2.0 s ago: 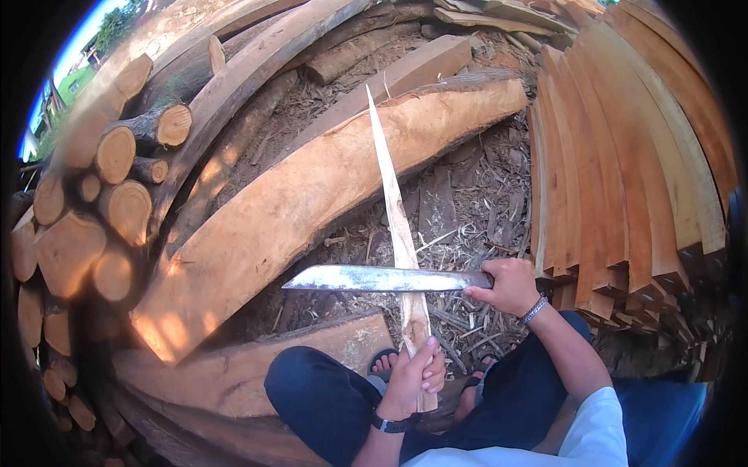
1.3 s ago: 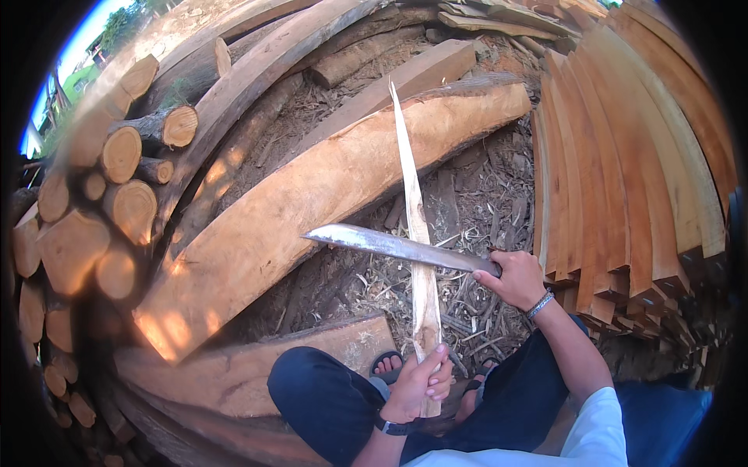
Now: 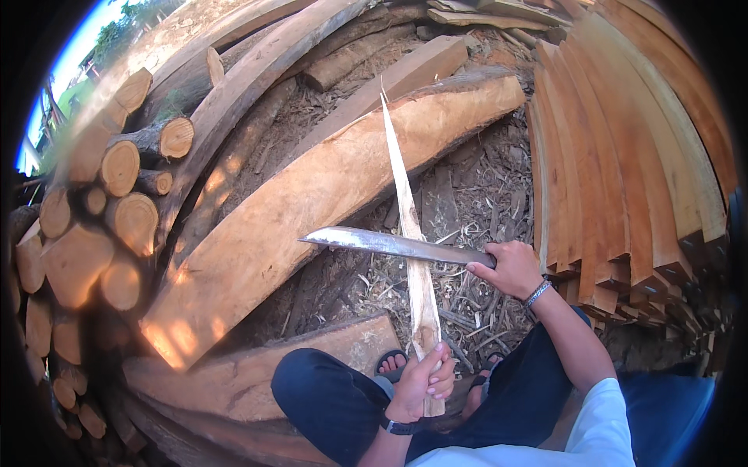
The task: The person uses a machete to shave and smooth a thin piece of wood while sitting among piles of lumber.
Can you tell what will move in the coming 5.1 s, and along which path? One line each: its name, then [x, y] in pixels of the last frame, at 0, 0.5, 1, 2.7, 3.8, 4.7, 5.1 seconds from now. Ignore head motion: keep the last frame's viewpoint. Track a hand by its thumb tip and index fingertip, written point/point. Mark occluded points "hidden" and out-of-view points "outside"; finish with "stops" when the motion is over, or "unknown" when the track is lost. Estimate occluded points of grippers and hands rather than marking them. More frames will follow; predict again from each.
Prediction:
long steel machete: [415, 249] [403, 284] [443, 252] hidden hidden hidden hidden
thin pointed pale wooden stick: [414, 242] [387, 246] [436, 194] hidden hidden hidden [410, 129]
left hand: [437, 344]/[444, 359] [391, 333]/[403, 346] [398, 304]/[412, 325] [425, 285]/[429, 307] [395, 281]/[404, 304] [406, 297]/[418, 319] [414, 308]/[427, 327]
right hand: [467, 269]/[494, 263] [442, 293]/[470, 278] [439, 266]/[463, 258] unknown

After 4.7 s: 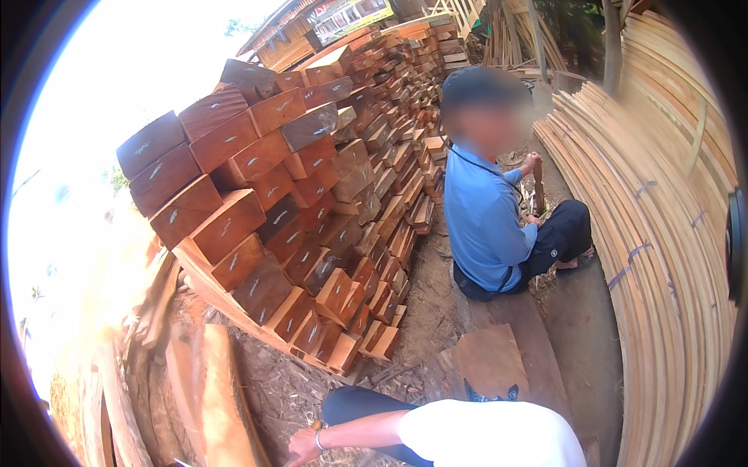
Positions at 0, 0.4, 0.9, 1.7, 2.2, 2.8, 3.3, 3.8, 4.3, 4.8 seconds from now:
right hand: outside/[304, 451] [292, 465]/[306, 449] [302, 466]/[307, 449] [303, 464]/[312, 447] outside/[324, 451] outside/[311, 451] outside/[314, 447] [307, 464]/[306, 442] stops

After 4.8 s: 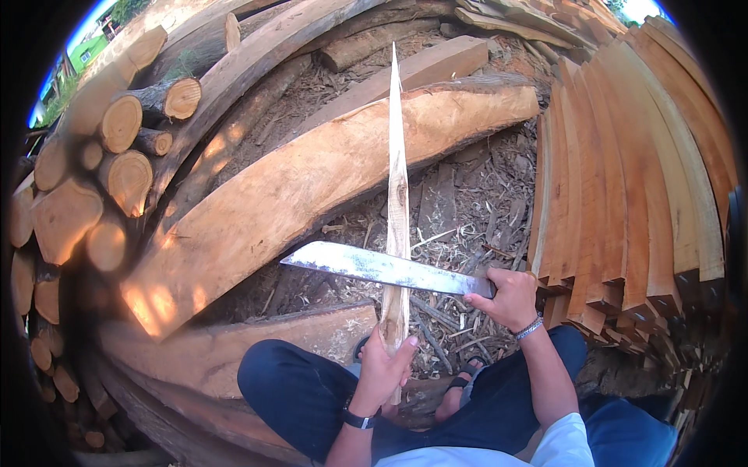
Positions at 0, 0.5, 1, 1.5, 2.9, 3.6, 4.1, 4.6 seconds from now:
long steel machete: [402, 272] [407, 269] [404, 277] [421, 243] [403, 277] [398, 278] [396, 270] [409, 260]
thin pointed pale wooden stick: [399, 222] [404, 226] [402, 234] [425, 229] [404, 233] [401, 230] [399, 228] [417, 229]
left hand: [414, 338]/[404, 325] [419, 337]/[408, 326] [417, 336]/[404, 329] [429, 341]/[418, 330] [418, 338]/[409, 329] [415, 337]/[406, 333] [415, 334]/[406, 328] [425, 342]/[415, 334]
right hand: [463, 298]/[495, 291] [464, 292]/[494, 284] [461, 298]/[488, 290] [467, 278]/[492, 279] [455, 294]/[481, 289] [449, 295]/[477, 287] [445, 296]/[474, 289] [458, 283]/[484, 276]

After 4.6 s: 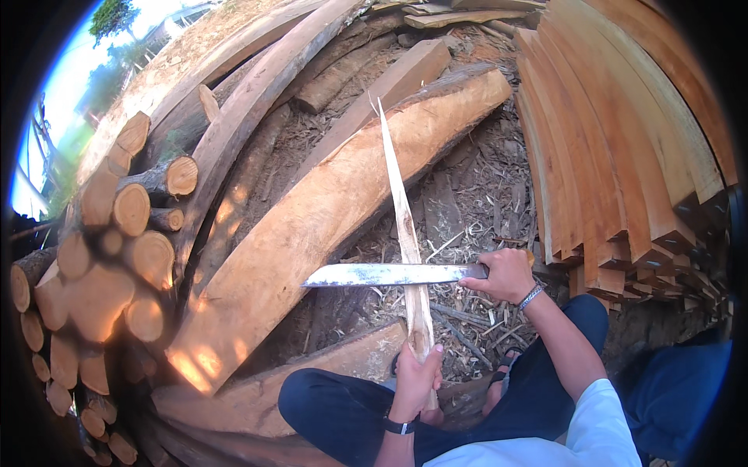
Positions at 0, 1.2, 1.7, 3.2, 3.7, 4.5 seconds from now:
long steel machete: [411, 274] [416, 273] [427, 238] [434, 217] [416, 251] [404, 291]
thin pointed pale wooden stick: [409, 245] [407, 248] [430, 260] [437, 250] [415, 241] [388, 250]
left hand: [440, 345]/[431, 340] [440, 340]/[430, 333] [455, 349]/[448, 336] [455, 349]/[448, 337] [442, 347]/[436, 336] [415, 364]/[415, 359]
right hand: [460, 284]/[486, 271] [467, 287]/[495, 275] [468, 258]/[495, 253] [471, 247]/[496, 248] [463, 270]/[489, 263] [462, 296]/[491, 280]

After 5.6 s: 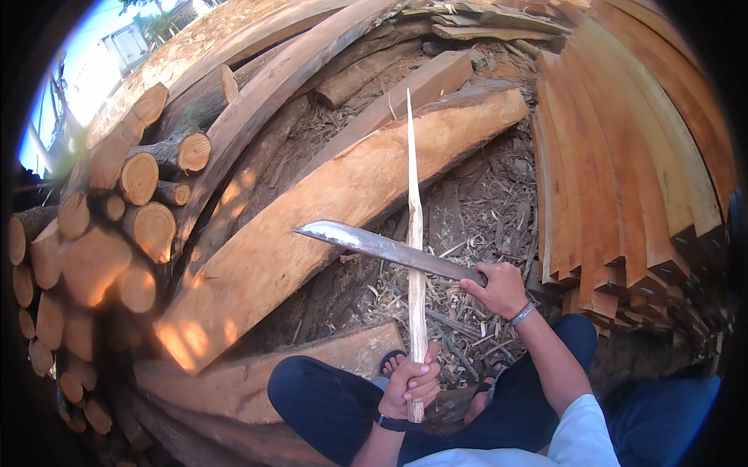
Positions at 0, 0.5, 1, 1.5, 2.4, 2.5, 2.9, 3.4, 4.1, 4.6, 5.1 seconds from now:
long steel machete: [407, 255] [414, 248] [422, 248] [418, 264] [418, 260] [414, 261] [415, 257] [420, 249] [443, 214] [420, 255] [436, 222]
thin pointed pale wooden stick: [416, 245] [420, 260] [405, 264] [419, 266] [425, 265] [420, 264] [425, 264] [432, 264] [455, 265] [426, 263] [445, 268]
left hand: [425, 365]/[423, 364] [413, 363]/[431, 351] [424, 354]/[435, 328] [425, 341]/[438, 336] stops
right hand: [457, 286]/[482, 283] [464, 279]/[484, 285] [470, 279]/[491, 285] [458, 287]/[484, 284] [462, 279]/[483, 275] [457, 283]/[479, 280] [455, 283]/[480, 284] [461, 275]/[482, 272] [476, 252]/[493, 265] [464, 281]/[486, 279] [473, 255]/[493, 266]

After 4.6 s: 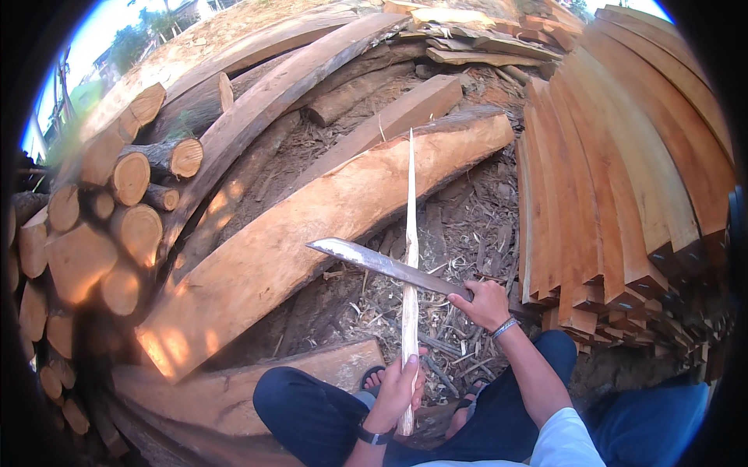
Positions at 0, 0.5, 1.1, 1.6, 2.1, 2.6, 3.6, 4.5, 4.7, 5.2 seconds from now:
long steel machete: [404, 272] [421, 240] [407, 266] [402, 271] [408, 259] [411, 256] [412, 249] [410, 256] [412, 255] [417, 251]
thin pointed pale wooden stick: [410, 279] [429, 285] [427, 268] [434, 262] [433, 262] [435, 265] [433, 270] [428, 277] [431, 280] [430, 269]
left hand: [413, 358]/[427, 354] [423, 367]/[435, 363] [420, 372]/[430, 367] [422, 374]/[428, 366] [421, 375]/[428, 366] [423, 377]/[432, 368] [422, 373]/[431, 369] stops
right hand: [446, 297]/[467, 296] [456, 272]/[475, 284] [448, 292]/[473, 291] [449, 298]/[474, 298] [450, 288]/[476, 290] [452, 283]/[476, 284] [449, 280]/[469, 282] [444, 285]/[466, 291] [446, 280]/[469, 285] [453, 283]/[468, 289]

